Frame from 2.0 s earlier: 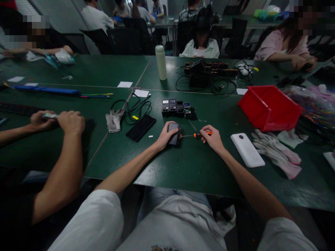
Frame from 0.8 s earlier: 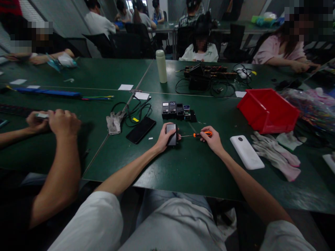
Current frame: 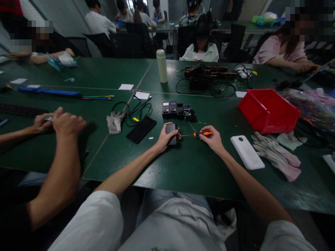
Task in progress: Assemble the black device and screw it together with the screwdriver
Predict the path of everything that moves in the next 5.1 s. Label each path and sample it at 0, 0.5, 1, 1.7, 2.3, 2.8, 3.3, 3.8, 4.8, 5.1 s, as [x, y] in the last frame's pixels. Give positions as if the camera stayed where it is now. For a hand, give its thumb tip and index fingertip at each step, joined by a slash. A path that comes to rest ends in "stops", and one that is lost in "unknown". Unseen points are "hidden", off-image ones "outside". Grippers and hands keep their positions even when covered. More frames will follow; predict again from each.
right hand: [200, 135]/[202, 130] [201, 133]/[202, 132] [201, 134]/[203, 130] [201, 135]/[203, 129] [201, 132]/[202, 131] [201, 134]/[203, 129] [202, 131]/[202, 131] [202, 133]/[203, 128] [206, 129]/[208, 127] [205, 129]/[207, 127]

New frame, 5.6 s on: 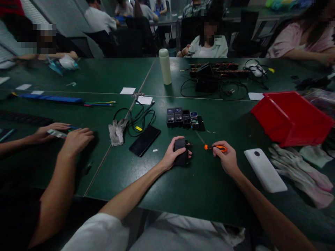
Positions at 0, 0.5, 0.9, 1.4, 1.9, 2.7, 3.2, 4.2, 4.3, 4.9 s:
orange and black screwdriver: [212, 147] [211, 149] [212, 149] [213, 150] [210, 150] [201, 137] [202, 138] [204, 144] [205, 144] [205, 140]
left hand: [186, 149]/[183, 139] [188, 151]/[185, 140] [188, 152]/[184, 141] [188, 153]/[184, 141] [189, 154]/[185, 143] [186, 145]/[187, 140] [184, 145]/[184, 140] [184, 145]/[185, 140] stops
right hand: [214, 148]/[214, 145] [213, 149]/[214, 147] [214, 150]/[215, 147] [215, 151]/[215, 149] [216, 147]/[211, 150] [198, 140]/[202, 141] [199, 137]/[203, 141] [204, 138]/[205, 141] [204, 140]/[205, 141] [208, 135]/[210, 141]

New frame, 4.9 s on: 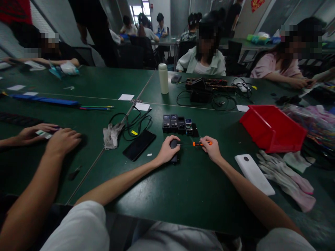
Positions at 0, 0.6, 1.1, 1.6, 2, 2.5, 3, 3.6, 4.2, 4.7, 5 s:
left hand: [179, 146]/[180, 141] [178, 144]/[179, 140] [179, 144]/[180, 140] [179, 144]/[180, 140] [179, 144]/[180, 140] [179, 144]/[180, 140] [179, 144]/[180, 140] [180, 144]/[180, 140] [178, 142]/[180, 140] [176, 140]/[180, 140] [176, 139]/[179, 140]
right hand: [201, 139]/[203, 145] [200, 142]/[201, 141] [201, 140]/[201, 141] [201, 141]/[203, 140] [204, 138]/[200, 143] [203, 140]/[202, 138] [203, 139]/[202, 140] [202, 141]/[203, 137] [202, 140]/[202, 142] stops

